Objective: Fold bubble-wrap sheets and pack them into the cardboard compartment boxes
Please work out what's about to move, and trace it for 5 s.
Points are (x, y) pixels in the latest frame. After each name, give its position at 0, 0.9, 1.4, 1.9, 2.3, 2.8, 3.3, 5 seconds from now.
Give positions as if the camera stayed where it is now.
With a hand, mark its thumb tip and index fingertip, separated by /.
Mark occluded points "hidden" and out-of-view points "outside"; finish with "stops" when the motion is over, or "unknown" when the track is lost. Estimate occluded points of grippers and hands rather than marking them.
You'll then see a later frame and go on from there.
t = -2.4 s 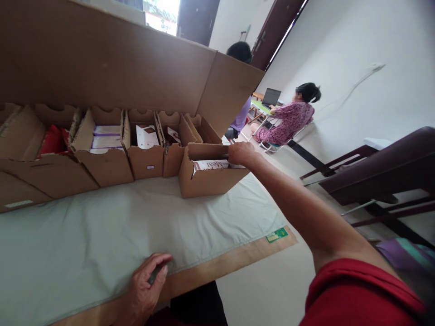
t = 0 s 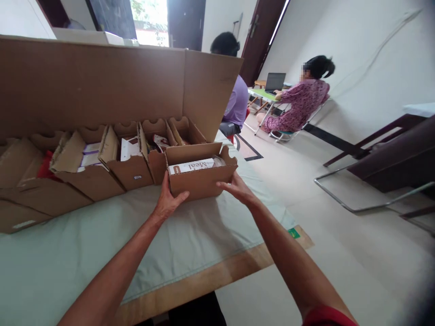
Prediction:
cardboard box with white Su-per Meal carton: (200, 173) (152, 204) (146, 201) (108, 207) (111, 220) (141, 224) (131, 215) (243, 195)
folded bubble-wrap wad: (218, 161) (178, 186) (180, 186) (155, 183) (161, 201) (181, 218) (171, 196) (262, 218)
right hand: (217, 183)/(217, 166) (176, 223)/(184, 191) (167, 217)/(175, 193) (155, 224)/(160, 203) (153, 242)/(163, 211) (182, 264)/(198, 209) (162, 231)/(162, 206) unknown

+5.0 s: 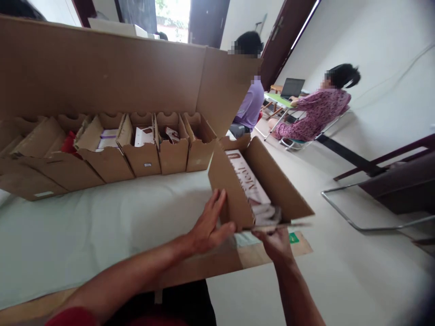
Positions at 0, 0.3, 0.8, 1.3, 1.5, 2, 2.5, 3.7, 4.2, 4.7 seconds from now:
cardboard box with white Su-per Meal carton: (253, 186) (244, 150) (233, 143) (221, 138) stops
cardboard box with snack packets: (199, 140) (199, 140) (199, 140) (199, 140) (199, 140) (218, 189) (230, 214) (172, 169) stops
left hand: (232, 228)/(223, 191) (238, 161)/(234, 149) (231, 171)/(221, 151) (220, 187)/(217, 165) (206, 216)/(209, 196) (178, 225)/(179, 205) (194, 220)/(190, 195) outside outside outside

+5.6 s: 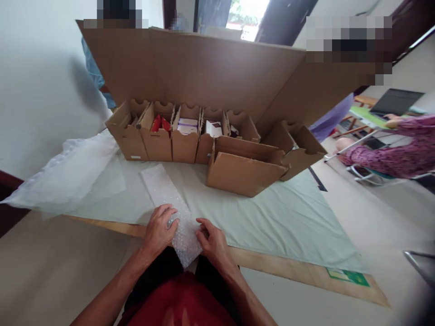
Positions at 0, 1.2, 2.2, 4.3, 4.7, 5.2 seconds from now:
bubble-wrap sheet: (171, 210) (223, 213) (217, 221) (214, 223) (207, 219) (195, 216)
left hand: (174, 218)/(177, 211) (187, 198)/(192, 195) (181, 231)/(182, 225) (183, 218)/(183, 203) (204, 237)/(207, 222) (201, 234)/(204, 223)
right hand: (198, 232)/(194, 221) (252, 215)/(249, 207) (254, 258)/(251, 250) unknown

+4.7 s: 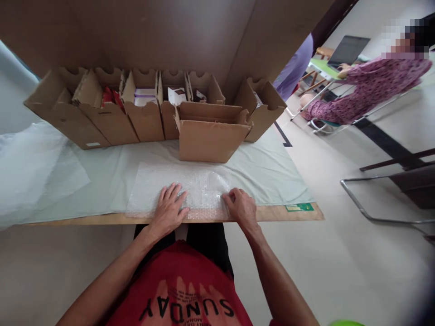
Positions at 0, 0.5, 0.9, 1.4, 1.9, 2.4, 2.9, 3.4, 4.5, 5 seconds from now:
bubble-wrap sheet: (182, 190) (172, 188) (158, 189) (161, 190) (160, 189) (161, 190) (160, 186) (166, 191) (171, 188) (168, 188)
left hand: (185, 207)/(187, 193) (181, 205)/(183, 195) (136, 181)/(145, 180) (145, 181)/(145, 177) (136, 188)/(136, 178) (137, 187)/(137, 180) (155, 220)/(158, 196) (147, 209)/(150, 212) (147, 190)/(145, 183) (180, 195)/(184, 184)
right hand: (225, 195)/(229, 197) (197, 189)/(202, 177) (145, 186)/(146, 173) (168, 189)/(163, 184) (171, 191)/(161, 187) (187, 207)/(172, 206) (180, 198)/(172, 198) (189, 204)/(184, 204) (194, 185)/(194, 176) (194, 186)/(195, 177)

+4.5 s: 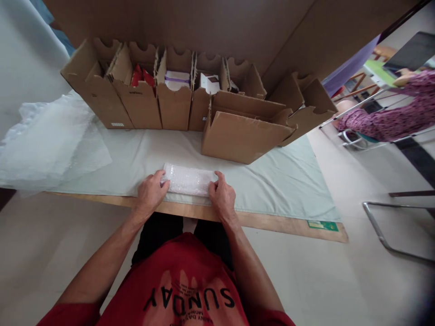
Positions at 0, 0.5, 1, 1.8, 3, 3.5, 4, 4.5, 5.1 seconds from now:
bubble-wrap sheet: (189, 181) (186, 181) (187, 181) (192, 182) (189, 178) (188, 174) (190, 174) (190, 172) (191, 191)
left hand: (165, 180)/(164, 172) (198, 190)/(203, 180) (189, 191)/(193, 178) (172, 168)/(178, 163) (181, 198)/(183, 192) (177, 181)/(179, 180) (177, 178)/(178, 176) (175, 179)/(171, 172) (186, 196)/(185, 181)
right hand: (213, 183)/(214, 173) (213, 184)/(214, 174) (206, 186)/(197, 178) (207, 189)/(207, 180) (196, 191)/(197, 190) (197, 183)/(197, 182) (200, 185)/(202, 174) (192, 186)/(184, 181) (193, 198)/(195, 183)

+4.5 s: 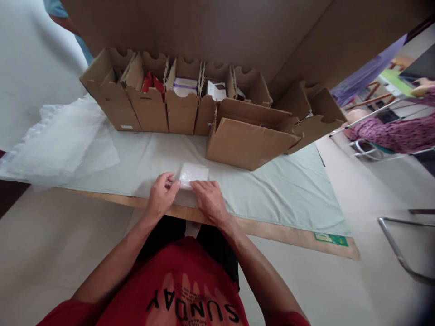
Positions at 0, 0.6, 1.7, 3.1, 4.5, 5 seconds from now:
cardboard box with snack packets: (251, 135) (251, 135) (257, 131) (255, 129) (238, 132) (255, 131)
bubble-wrap sheet: (193, 176) (193, 194) (339, 127) hidden hidden hidden
left hand: (178, 181)/(174, 175) (188, 199)/(188, 184) (237, 129)/(244, 123) (223, 148)/(232, 140) (206, 138)/(201, 122) (197, 140)/(190, 116)
right hand: (195, 189)/(187, 184) (195, 201)/(197, 187) (357, 135)/(366, 128) (226, 128)/(220, 131) (296, 144)/(281, 128) (320, 134)/(293, 117)

